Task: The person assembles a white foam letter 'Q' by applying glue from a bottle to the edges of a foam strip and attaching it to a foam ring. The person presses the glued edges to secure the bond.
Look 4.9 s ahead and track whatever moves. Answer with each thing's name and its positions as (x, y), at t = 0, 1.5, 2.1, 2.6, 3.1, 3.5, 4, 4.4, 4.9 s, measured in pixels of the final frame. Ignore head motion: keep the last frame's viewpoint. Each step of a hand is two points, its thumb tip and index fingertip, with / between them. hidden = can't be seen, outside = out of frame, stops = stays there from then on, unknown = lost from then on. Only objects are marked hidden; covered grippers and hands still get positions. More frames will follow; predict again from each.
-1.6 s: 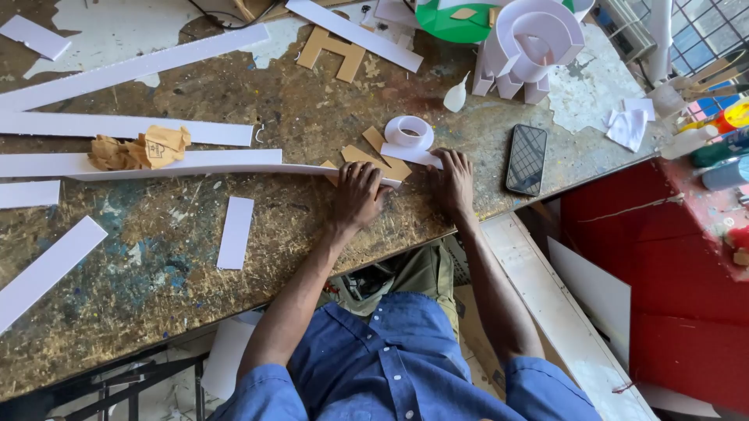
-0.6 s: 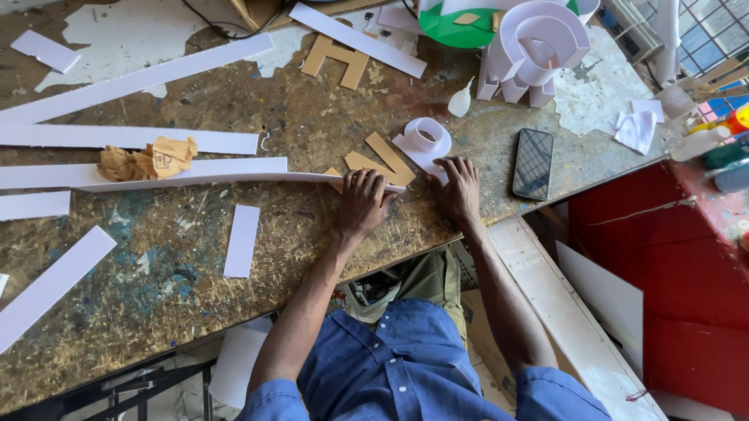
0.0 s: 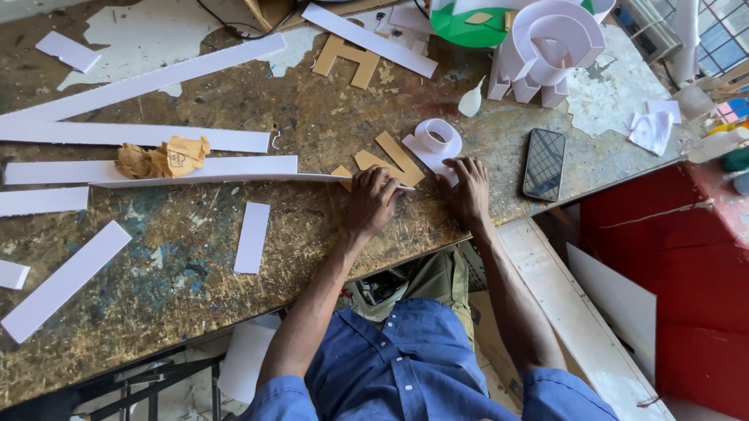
long white foam strip: (252, 178) (226, 167) (216, 153) (220, 147) (211, 159) (216, 171) (213, 167) (227, 160) (215, 165)
white foam ring letter with stem: (434, 144) (377, 99) (352, 79) (358, 90) (356, 85) (353, 82) (357, 89) (360, 114) (370, 99)
left hand: (404, 189)/(394, 186) (366, 133)/(363, 127) (352, 130)/(355, 116) (347, 138)/(353, 132) (345, 135)/(351, 118) (348, 131)/(353, 113) (347, 131)/(356, 121) (360, 136)/(359, 127) (353, 136)/(352, 127)
right hand: (434, 176)/(444, 161) (379, 131)/(383, 115) (361, 130)/(355, 112) (363, 148)/(356, 132) (366, 120)/(362, 108) (358, 125)/(353, 108) (370, 128)/(360, 103) (395, 142)/(381, 122) (394, 129)/(390, 112)

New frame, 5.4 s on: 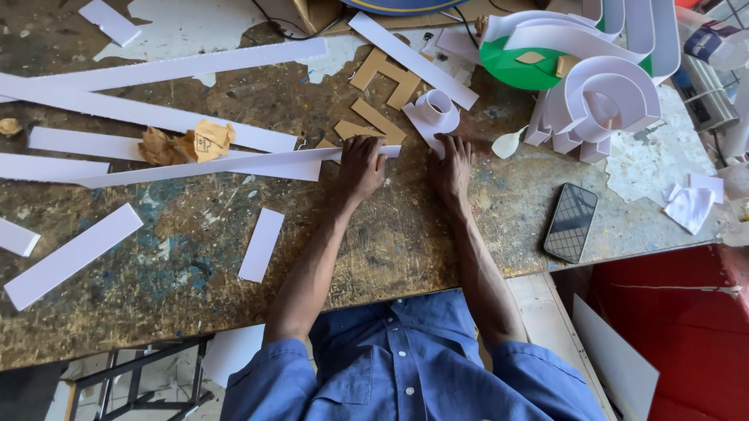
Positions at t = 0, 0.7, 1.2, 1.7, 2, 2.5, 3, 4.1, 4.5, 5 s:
long white foam strip: (240, 163) (267, 158) (303, 144) (301, 146) (307, 145) (319, 121) (325, 108) (315, 123) (323, 118) (289, 121)
left hand: (385, 155)/(386, 144) (407, 157)/(411, 130) (371, 144)/(362, 117) (374, 149)/(370, 124) (373, 144)/(358, 116) (363, 141)/(361, 131) (355, 135)/(360, 134) (300, 128)/(316, 109) (306, 128)/(316, 117) (408, 174)/(413, 162)
right hand: (430, 152)/(436, 136) (420, 166)/(415, 140) (457, 148)/(458, 131) (464, 142)/(467, 131) (469, 143)/(467, 137) (463, 142)/(469, 151) (472, 145)/(484, 123) (446, 149)/(441, 143) (454, 145)/(452, 139) (424, 166)/(421, 153)

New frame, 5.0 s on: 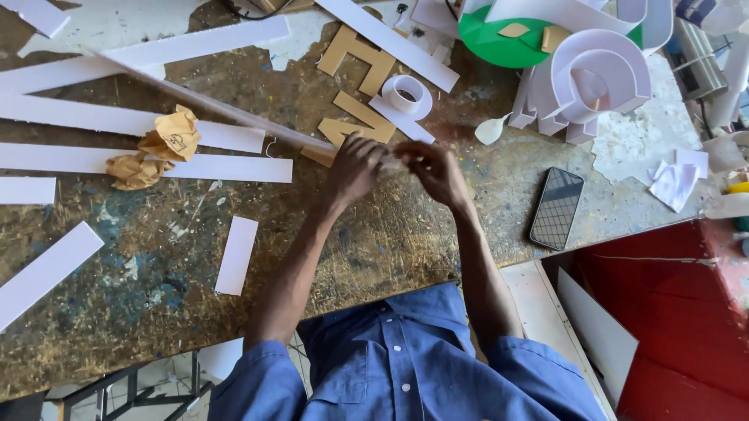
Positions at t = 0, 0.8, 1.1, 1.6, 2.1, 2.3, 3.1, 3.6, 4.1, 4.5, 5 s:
long white foam strip: (246, 118) (207, 117) (220, 118) (257, 113) (261, 111) (261, 108) (261, 103) (257, 104) (256, 111) (261, 109) (255, 107)
white foam ring letter with stem: (404, 102) (428, 125) (421, 127) (420, 129) (414, 136) stops
left hand: (384, 166)/(388, 153) (359, 131)/(368, 128) (369, 141)/(379, 137) (393, 158)/(409, 148) (402, 154)/(410, 147) (401, 163)/(407, 155) (394, 159)/(403, 143) (393, 162)/(401, 146) (398, 157)/(403, 157) stops
right hand: (398, 159)/(395, 146) (436, 131)/(452, 107) (422, 142)/(444, 110) (416, 141)/(435, 111) (414, 148)/(428, 118) (413, 149)/(422, 119) (419, 144)/(426, 116) stops

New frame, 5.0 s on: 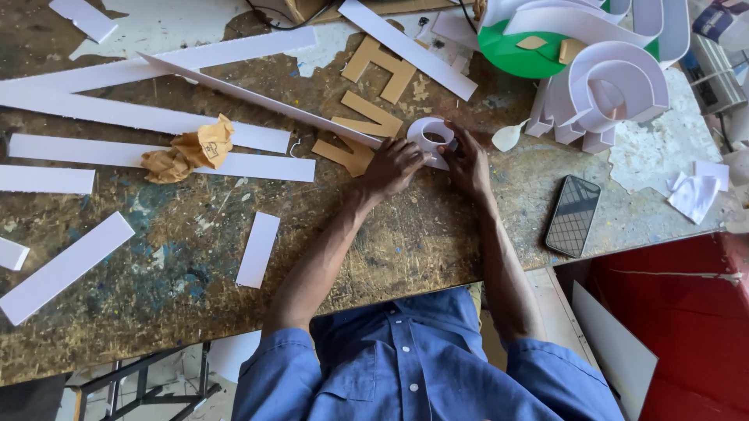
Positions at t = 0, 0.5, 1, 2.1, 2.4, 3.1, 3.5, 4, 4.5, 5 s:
long white foam strip: (281, 108) (283, 110) (284, 109) (284, 115) (289, 105) (287, 109) (280, 104) (269, 104) (246, 103) (243, 111)
white foam ring letter with stem: (431, 138) (430, 137) (430, 138) (438, 142) (439, 138) (437, 139) (436, 137) (429, 135) (414, 131) (404, 128)
left hand: (418, 161)/(420, 161) (422, 159)/(420, 156) (423, 159)/(422, 155) (420, 162)/(420, 157) (415, 160)/(424, 146) (416, 161)/(422, 151) (417, 158)/(416, 154) (416, 161)/(419, 155) (406, 152)/(409, 149) (393, 149)/(397, 146)
right hand: (439, 146)/(447, 120) (440, 146)/(447, 120) (439, 146)/(448, 120) (454, 182)/(466, 158) (464, 178)/(469, 167) (469, 179)/(469, 171) (465, 171)/(466, 164) (448, 145)/(448, 145) (415, 146)/(424, 112) (400, 135)/(417, 110)

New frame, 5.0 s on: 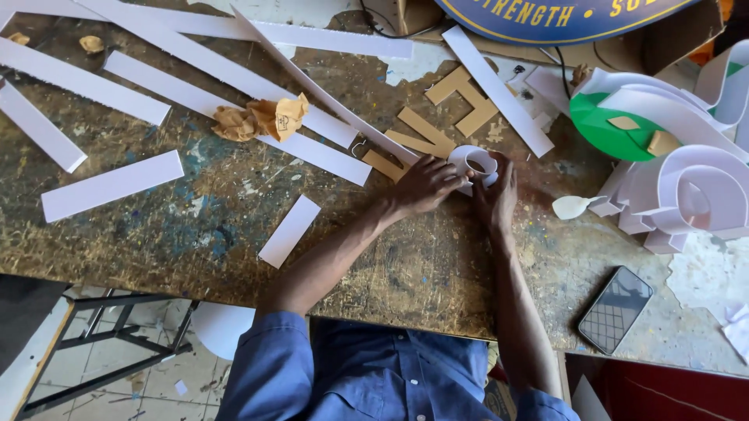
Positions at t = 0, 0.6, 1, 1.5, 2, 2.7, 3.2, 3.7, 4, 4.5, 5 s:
small white glue bottle: (571, 207) (571, 207) (571, 207) (571, 207) (571, 207) (571, 207) (571, 207) (571, 207) (571, 207) (564, 203) (456, 222)
left hand: (455, 182)/(461, 181) (455, 184)/(460, 181) (457, 182)/(460, 180) (456, 183)/(461, 179) (456, 184)/(461, 178) (456, 184)/(462, 178) (455, 184)/(462, 177) (462, 186)/(460, 183) (458, 188)/(457, 183) (458, 183)/(445, 187) (443, 182)/(449, 187)
right hand: (466, 171)/(492, 153) (468, 173)/(493, 149) (466, 171)/(490, 149) (467, 172)/(491, 148) (467, 171)/(491, 148) (468, 172)/(491, 150) (469, 172)/(492, 149) (511, 184)/(546, 162) (556, 226)/(580, 227) (548, 201)/(560, 195) (448, 231)/(455, 213)

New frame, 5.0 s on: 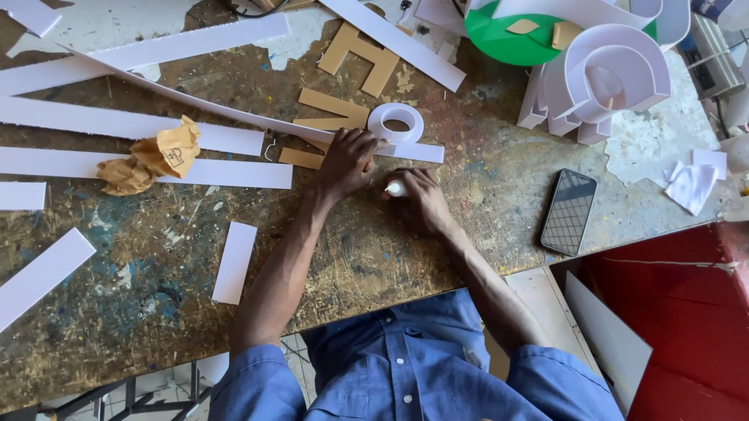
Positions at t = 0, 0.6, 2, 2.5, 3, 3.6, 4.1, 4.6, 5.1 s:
small white glue bottle: (396, 188) (404, 180) (424, 145) stops
left hand: (366, 154)/(372, 158) (384, 153)/(373, 155) stops
right hand: (392, 199)/(391, 180) (394, 192)/(398, 173) (408, 149)/(421, 137) stops

